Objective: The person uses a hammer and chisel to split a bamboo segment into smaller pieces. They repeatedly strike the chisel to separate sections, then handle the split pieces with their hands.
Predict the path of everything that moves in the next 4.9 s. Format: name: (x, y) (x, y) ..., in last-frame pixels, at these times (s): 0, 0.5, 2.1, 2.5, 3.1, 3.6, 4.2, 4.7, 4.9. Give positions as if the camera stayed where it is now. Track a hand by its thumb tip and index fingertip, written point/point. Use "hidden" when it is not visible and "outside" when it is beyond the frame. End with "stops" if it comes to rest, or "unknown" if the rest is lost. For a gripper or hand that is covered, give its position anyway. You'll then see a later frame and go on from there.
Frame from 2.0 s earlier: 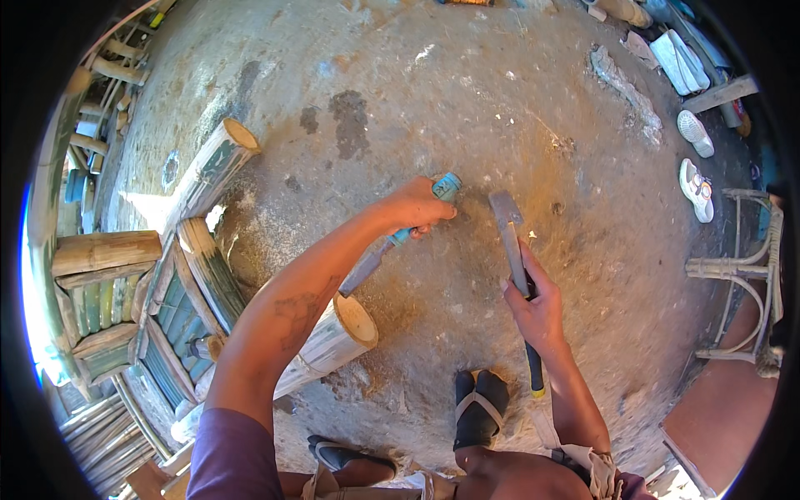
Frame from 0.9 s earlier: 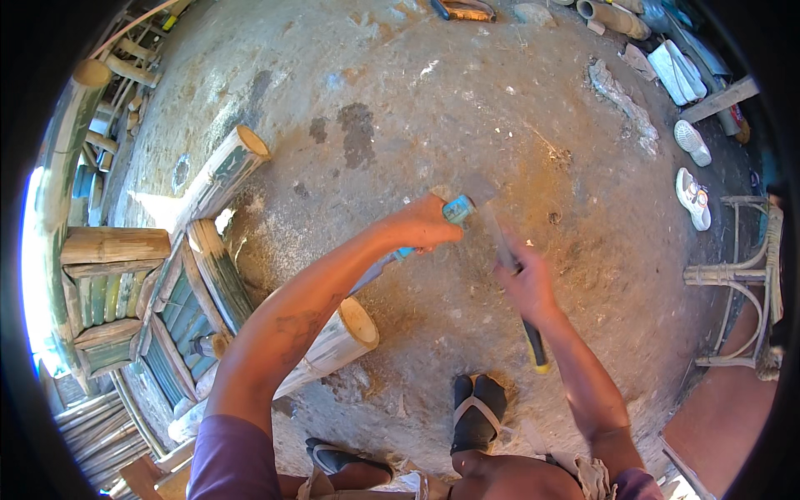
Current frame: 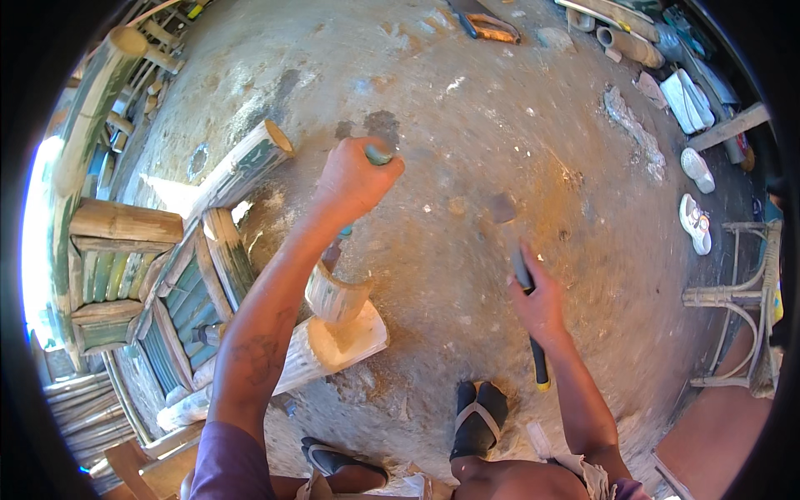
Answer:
chisel with teal handle: (349, 219) (298, 211) (421, 257) (422, 253) (423, 252) (422, 254) (389, 266) (382, 262) (431, 275)
claw hammer with black and yellow handle: (526, 285) (481, 260) (533, 296) (531, 291) (580, 254) (566, 265) (543, 282) (523, 319) (537, 324)
curved split bamboo piece: (335, 296) (345, 284) (426, 114) stops
left hand: (397, 161)/(382, 174) (294, 172)/(283, 171) (463, 253)/(450, 247) (463, 249)/(452, 243) (464, 248)/(451, 243) (466, 251)/(454, 246) (427, 263)/(427, 253) (425, 238)/(413, 234) (479, 260)/(468, 254)
right hand: (512, 277)/(526, 236) (347, 284)/(360, 262) (517, 288)/(522, 251) (515, 289)/(521, 249) (580, 215)/(564, 222) (553, 225)/(550, 239) (534, 246)/(529, 260) (514, 285)/(511, 298) (532, 287)/(531, 301)

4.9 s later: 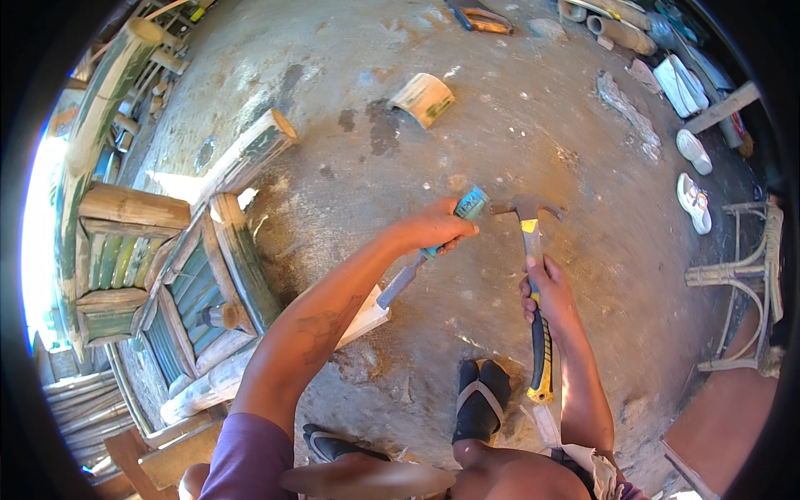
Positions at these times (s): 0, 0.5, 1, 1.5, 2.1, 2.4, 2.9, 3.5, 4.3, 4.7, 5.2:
chisel with teal handle: (431, 249) (445, 267) (444, 268) (446, 270) (446, 272) (457, 278) (446, 270) (438, 292) (305, 256) (241, 281) (207, 324)
claw hammer with black and yellow handle: (538, 294) (550, 296) (549, 295) (551, 296) (571, 279) (594, 266) (616, 262) (579, 296) (492, 293) (451, 277) (451, 277)
thin bamboo sliver: hidden hidden hidden hidden hidden hidden hidden hidden (274, 400) (274, 400) (279, 422)
left hand: (478, 233)/(467, 228) (489, 256)/(478, 251) (491, 255)/(477, 253) (492, 258)/(480, 254) (490, 262)/(479, 256) (496, 277)/(488, 263) (491, 264)/(483, 253) (479, 296)/(470, 286) (342, 231)/(335, 224) (265, 257)/(259, 249) (211, 319)/(210, 309)
right hand: (531, 259)/(530, 274) (545, 260)/(543, 276) (543, 258)/(539, 273) (545, 262)/(541, 276) (559, 250)/(559, 265) (587, 227)/(584, 241) (607, 218)/(600, 231) (559, 273)/(562, 284) (469, 289)/(480, 285) (372, 344)/(361, 329) (295, 407)/(294, 407)

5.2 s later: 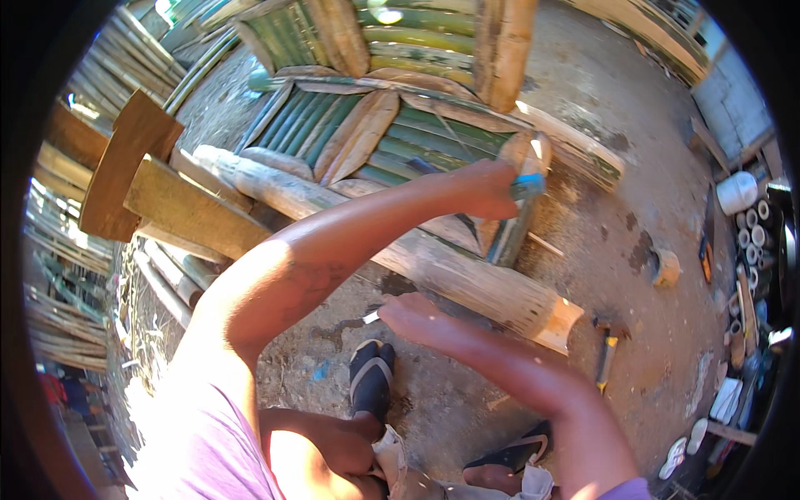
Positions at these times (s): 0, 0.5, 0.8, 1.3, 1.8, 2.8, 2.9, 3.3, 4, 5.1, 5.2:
chisel with teal handle: (481, 200) (483, 181) (502, 164) (521, 195) (550, 207) (622, 245) (623, 241) (627, 241) (644, 245) (652, 209) (649, 203)
claw hammer with black and yellow handle: (606, 360) (606, 360) (606, 360) (606, 360) (606, 360) (606, 360) (610, 372) (607, 378) (699, 281) (704, 278) (717, 269)
thin bamboo sliver: (545, 244) (545, 244) (545, 244) (529, 251) (534, 241) (702, 299) stops
thin bamboo sliver: (372, 317) (372, 306) (547, 230) hidden hidden (676, 297) stops
left hand: (506, 211)/(497, 198) (502, 184)/(497, 174) (523, 169)/(516, 161) (538, 203)/(536, 190) (559, 216)/(557, 205) (628, 256)/(628, 238) (628, 252)/(630, 232) (626, 251)/(627, 232) (644, 255)/(639, 238) (660, 231)/(657, 219) (662, 220)/(657, 210)
right hand: (397, 322)/(392, 319) (389, 313)/(389, 300) (546, 238)/(553, 233) (541, 254)/(540, 245) (537, 252)/(539, 244) (603, 343)/(607, 334) (598, 355)/(612, 342) (589, 381)/(600, 365) (683, 291)/(681, 285) (689, 276)/(684, 279) (698, 268)/(695, 267)

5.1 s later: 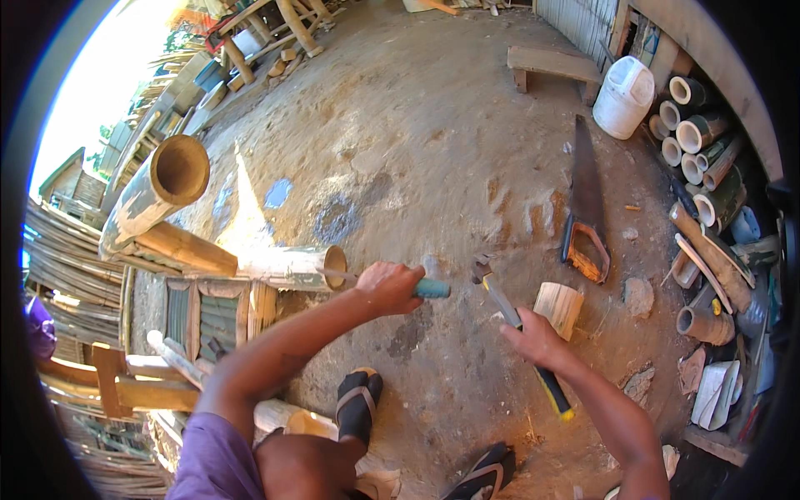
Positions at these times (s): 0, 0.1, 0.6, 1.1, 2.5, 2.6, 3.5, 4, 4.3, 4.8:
chisel with teal handle: (388, 281) (393, 268) (393, 266) (390, 265) (389, 260) (388, 260) (418, 291) (411, 307) (403, 305) (396, 298)
claw hammer with black and yellow handle: (520, 332) (519, 328) (453, 329) (455, 331) (454, 327) (472, 321) (476, 343) (496, 355) (478, 350) (485, 350)
left hand: (416, 299)/(411, 283) (427, 275)/(419, 263) (427, 275)/(419, 267) (421, 270)/(415, 261) (419, 266)/(412, 254) (418, 265)/(413, 255) (439, 300)/(439, 290) (435, 319)/(430, 302) (426, 316)/(424, 304) (422, 307)/(419, 295)
right hand: (507, 326)/(514, 325) (502, 322)/(509, 313) (440, 319)/(452, 322) (443, 322)/(454, 326) (446, 319)/(454, 316) (471, 307)/(482, 306) (472, 331)/(479, 328) (492, 338)/(500, 340) (469, 338)/(478, 339) (480, 338)/(488, 338)

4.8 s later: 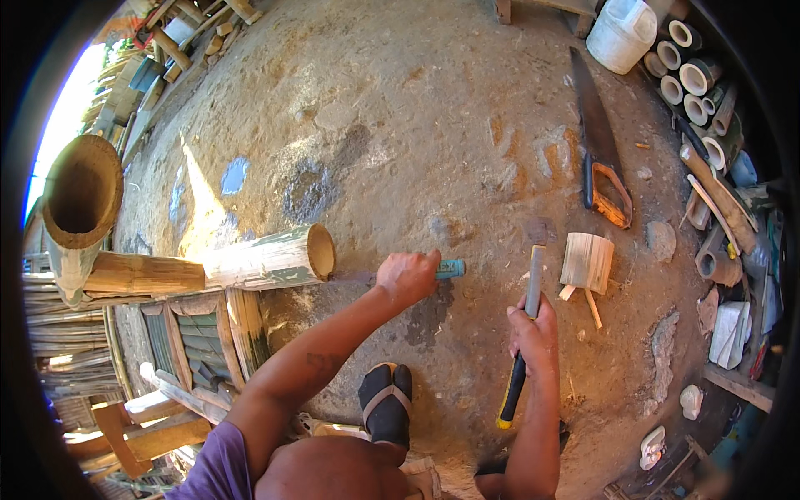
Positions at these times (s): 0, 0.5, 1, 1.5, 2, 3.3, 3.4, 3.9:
chisel with teal handle: (400, 272) (400, 268) (394, 267) (378, 243) (362, 223) (394, 238) (396, 238) (390, 229)
claw hammer with black and yellow handle: (526, 322) (516, 325) (474, 341) (488, 319) (488, 319) (517, 315) (514, 311) (484, 306)
curved split bamboo piece: hidden hidden hidden (282, 297) (310, 296) (563, 271) stops
left hand: (433, 278)/(427, 265) (433, 273)/(425, 258) (428, 271)/(417, 259) (426, 235)/(409, 227) (410, 204)/(393, 196) (436, 241)/(423, 222) (438, 240)/(424, 223) (442, 233)/(427, 221)
right hand: (515, 307)/(523, 306) (501, 311)/(510, 307) (457, 335)/(464, 331) (426, 306)/(434, 291) (336, 288)/(338, 272) (508, 276)/(515, 258) (504, 278)/(511, 257) (467, 283)/(480, 251)

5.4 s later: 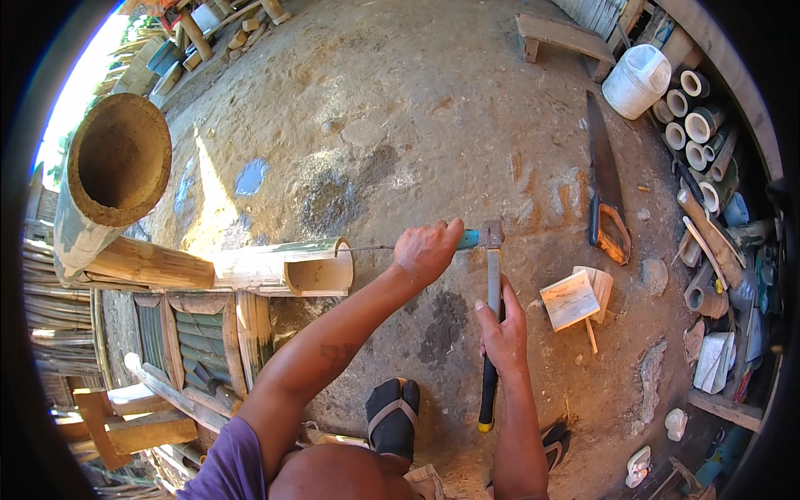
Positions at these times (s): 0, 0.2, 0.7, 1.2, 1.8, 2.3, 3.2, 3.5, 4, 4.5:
chisel with teal handle: (412, 245) (413, 245) (413, 245) (404, 235) (402, 246) (374, 299) (423, 289) (416, 291) stops
claw hammer with black and yellow handle: (492, 325) (493, 325) (512, 320) (480, 325) (473, 331) (490, 332) (519, 341) (505, 335) stops
left hand: (448, 241)/(448, 233) (449, 241)/(448, 233) (448, 241)/(448, 233) (437, 230)/(436, 223) (423, 244)/(425, 239) (406, 314)/(403, 306) (470, 299)/(461, 286) (458, 297)/(449, 285) stops
right hand: (481, 305)/(496, 276) (481, 306)/(497, 278) (507, 285)/(515, 281) (469, 306)/(476, 301) (470, 303)/(477, 296) (476, 321)/(486, 314) (512, 315)/(514, 307) (495, 316)/(497, 306) stops

